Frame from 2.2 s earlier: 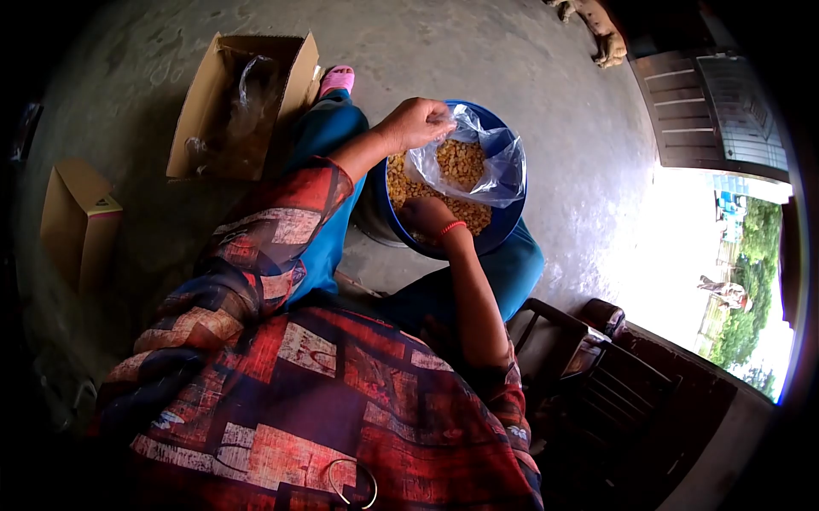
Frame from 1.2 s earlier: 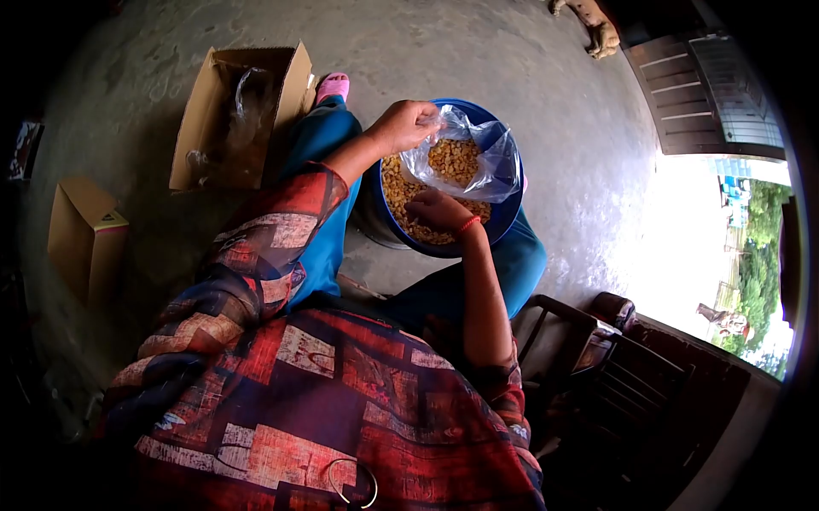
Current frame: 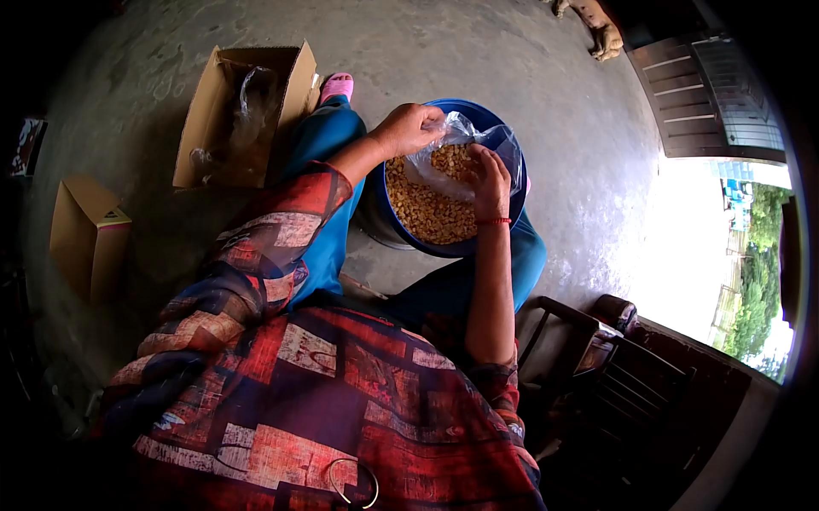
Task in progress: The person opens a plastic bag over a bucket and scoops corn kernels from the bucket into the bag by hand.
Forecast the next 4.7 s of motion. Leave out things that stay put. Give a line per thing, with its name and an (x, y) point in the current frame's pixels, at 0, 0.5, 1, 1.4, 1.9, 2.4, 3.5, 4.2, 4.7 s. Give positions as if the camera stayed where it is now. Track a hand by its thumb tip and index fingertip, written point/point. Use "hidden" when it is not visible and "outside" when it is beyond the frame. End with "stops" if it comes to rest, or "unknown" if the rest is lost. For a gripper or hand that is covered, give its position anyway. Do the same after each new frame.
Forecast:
handful of yellow corn kernels: hidden hidden hidden (424, 206) (424, 207) (486, 167) hidden hidden hidden
right hand: (487, 152)/(474, 147) (406, 207)/(404, 201) (404, 208)/(403, 215) (413, 196)/(415, 211) (411, 195)/(411, 211) (499, 153)/(486, 149) (548, 283)/(564, 277) unknown

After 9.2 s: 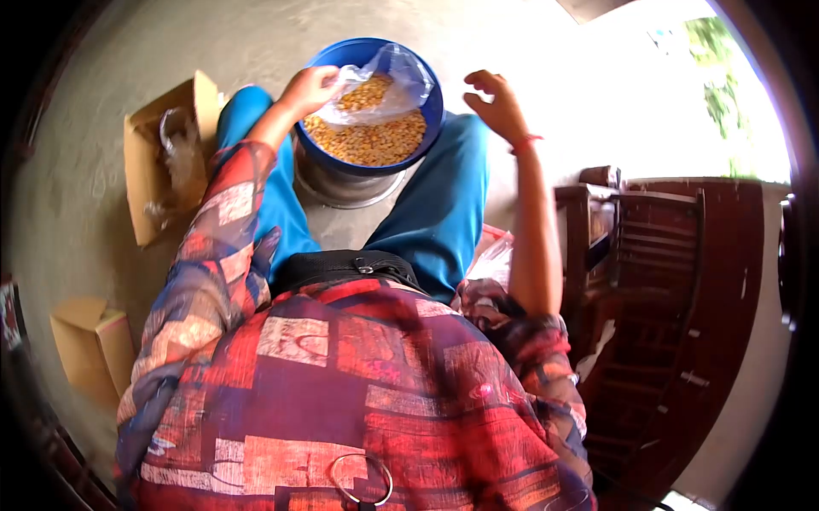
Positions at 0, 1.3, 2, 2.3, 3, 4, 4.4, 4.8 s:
clear plastic bag: (374, 89) (372, 84) (384, 65) (375, 74) (399, 57) (381, 70) (370, 81) (382, 65)
left hand: (344, 85)/(334, 83) (330, 70)/(332, 72) outside/(382, 0) (363, 0)/(366, 12) outside (318, 59)/(328, 65) (311, 58)/(316, 46) (290, 44)/(300, 28)
right hand: (464, 98)/(463, 83) (437, 112)/(423, 90) (401, 119)/(393, 105) (404, 127)/(397, 108) (435, 87)/(428, 95) (433, 87)/(434, 71) (422, 99)/(417, 90) (441, 81)/(458, 64)

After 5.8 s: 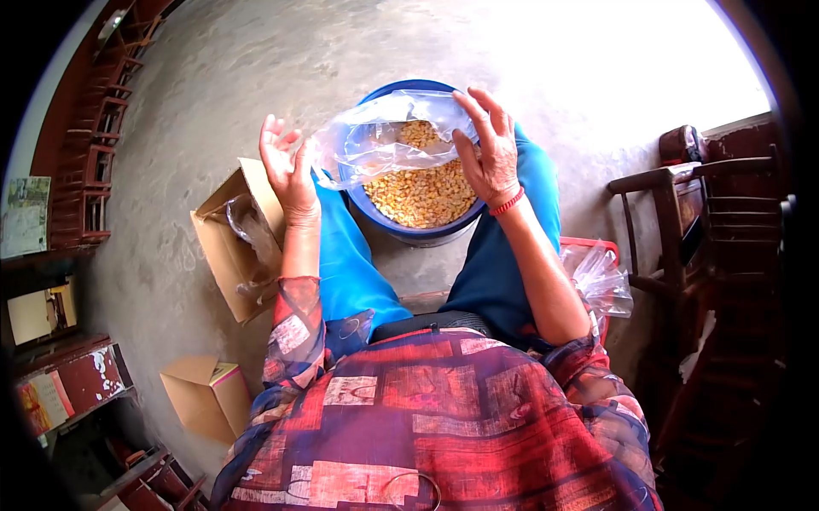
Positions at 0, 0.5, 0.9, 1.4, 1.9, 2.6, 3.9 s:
clear plastic bag: (390, 138) (400, 125) (417, 124) (420, 140) (420, 138) (418, 128) (410, 122)
left hand: (315, 140)/(278, 116) (369, 137)/(335, 119) (372, 132)/(365, 111) (382, 134)/(386, 146) (382, 117)/(396, 139) (367, 109)/(383, 129) (380, 119)/(387, 121)
right hand: (463, 132)/(461, 97) (452, 142)/(464, 101) (459, 141)/(467, 104) (479, 117)/(476, 104) (473, 122)/(463, 115) (459, 123)/(462, 104) (395, 209)/(399, 210)

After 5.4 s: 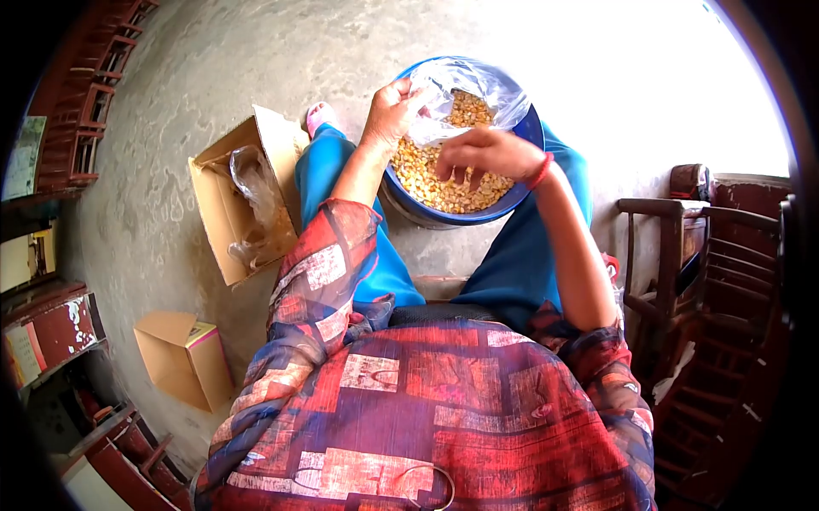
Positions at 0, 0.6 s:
right hand: (454, 151)/(445, 162) (431, 200)/(439, 201)

